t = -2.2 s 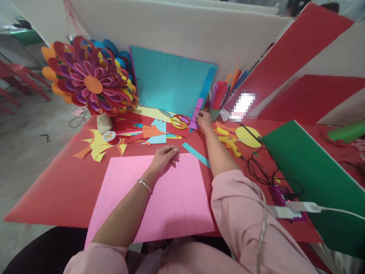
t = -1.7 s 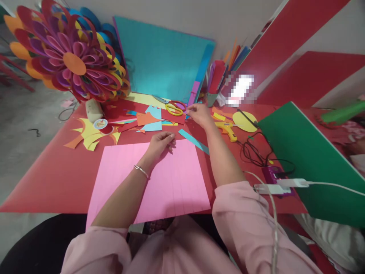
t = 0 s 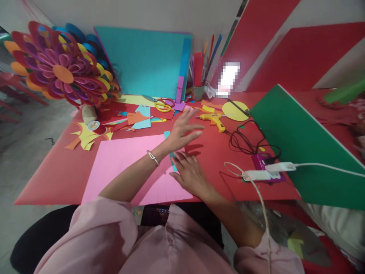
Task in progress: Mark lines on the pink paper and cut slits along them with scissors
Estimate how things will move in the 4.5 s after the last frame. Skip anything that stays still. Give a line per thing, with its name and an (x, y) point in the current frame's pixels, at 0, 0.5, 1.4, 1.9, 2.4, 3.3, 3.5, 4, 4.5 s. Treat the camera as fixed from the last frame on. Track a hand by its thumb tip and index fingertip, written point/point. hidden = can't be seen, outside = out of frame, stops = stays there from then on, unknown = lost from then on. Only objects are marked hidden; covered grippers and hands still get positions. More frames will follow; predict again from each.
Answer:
teal paper strip: (172, 152) (171, 152) (175, 152) (176, 153) (178, 153) (181, 153) stops
right hand: (170, 172)/(172, 158) (170, 172)/(171, 159) (173, 171)/(175, 164) (180, 178)/(180, 169) (180, 180)/(179, 167) (183, 176)/(181, 166) stops

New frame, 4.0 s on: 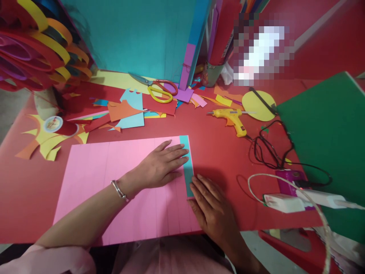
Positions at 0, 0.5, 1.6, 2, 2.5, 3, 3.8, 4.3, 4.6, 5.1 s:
right hand: (191, 199)/(188, 184) (191, 199)/(187, 184) (194, 198)/(192, 187) (205, 198)/(192, 187) (204, 198)/(192, 189) (203, 198)/(192, 189) (203, 198)/(193, 189) (203, 199)/(192, 189) stops

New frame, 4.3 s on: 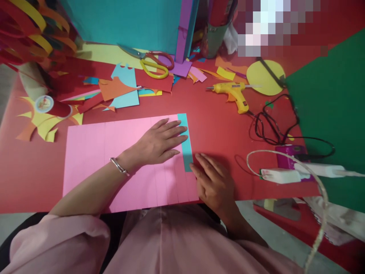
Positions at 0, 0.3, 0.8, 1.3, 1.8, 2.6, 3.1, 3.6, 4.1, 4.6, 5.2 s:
right hand: (200, 173)/(190, 164) (197, 175)/(190, 164) (198, 175)/(190, 165) (203, 173)/(192, 163) (202, 173)/(192, 165) (202, 173)/(191, 165) (204, 172)/(192, 164) (188, 151)/(177, 144) (187, 105)/(182, 104) (186, 105)/(182, 103) (185, 107)/(181, 106)

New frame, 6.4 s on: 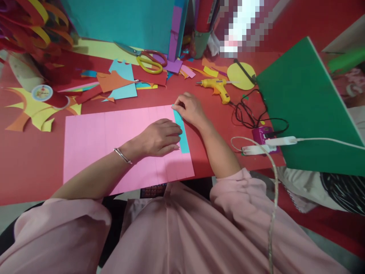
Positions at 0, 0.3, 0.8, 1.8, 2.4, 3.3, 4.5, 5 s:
teal paper strip: (182, 131) (182, 130) (182, 130) (183, 131) (181, 129) (190, 141) stops
left hand: (180, 148)/(180, 143) (181, 151)/(181, 146) (182, 149)/(181, 146) (181, 150)/(185, 139) (174, 151)/(171, 130) (186, 157)/(191, 149) (184, 160)/(189, 158) (184, 160)/(189, 158)
right hand: (174, 105)/(176, 107) (173, 105)/(176, 107) (173, 105)/(177, 108) (173, 105)/(176, 108) (174, 105)/(176, 107) (181, 118)/(182, 116) stops

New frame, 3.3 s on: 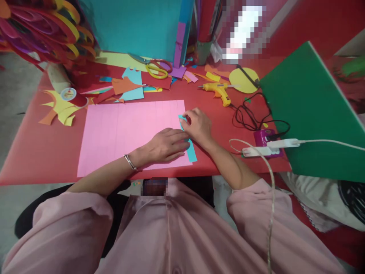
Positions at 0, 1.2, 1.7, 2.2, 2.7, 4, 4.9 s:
left hand: (183, 154)/(189, 147) (182, 158)/(187, 156) stops

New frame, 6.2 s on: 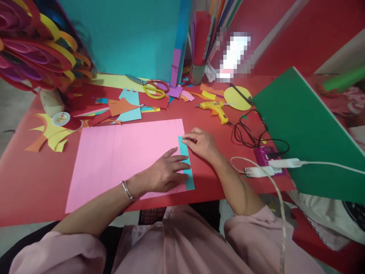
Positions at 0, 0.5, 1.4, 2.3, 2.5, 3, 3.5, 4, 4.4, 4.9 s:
pink patterned pencil: (141, 106) hidden hidden hidden (143, 95) (178, 69) (179, 87) (210, 118) (207, 121) (206, 120)
light blue paper scrap: (131, 106) (131, 106) (131, 106) (131, 106) (139, 99) (154, 102) stops
left hand: (183, 181)/(190, 179) (188, 168)/(188, 159) (188, 164)/(186, 154) (189, 164)/(186, 156) (188, 165)/(187, 154) (188, 164)/(186, 155) (188, 164)/(186, 154) (187, 162)/(187, 154) stops
right hand: (183, 141)/(182, 139) (183, 140)/(182, 140) (165, 123)/(163, 123) (145, 106)/(148, 107) (152, 91)/(150, 92) (178, 44)/(177, 35) (176, 88)/(177, 96) (199, 118)/(201, 124) (196, 120)/(192, 128) (194, 121)/(193, 129)

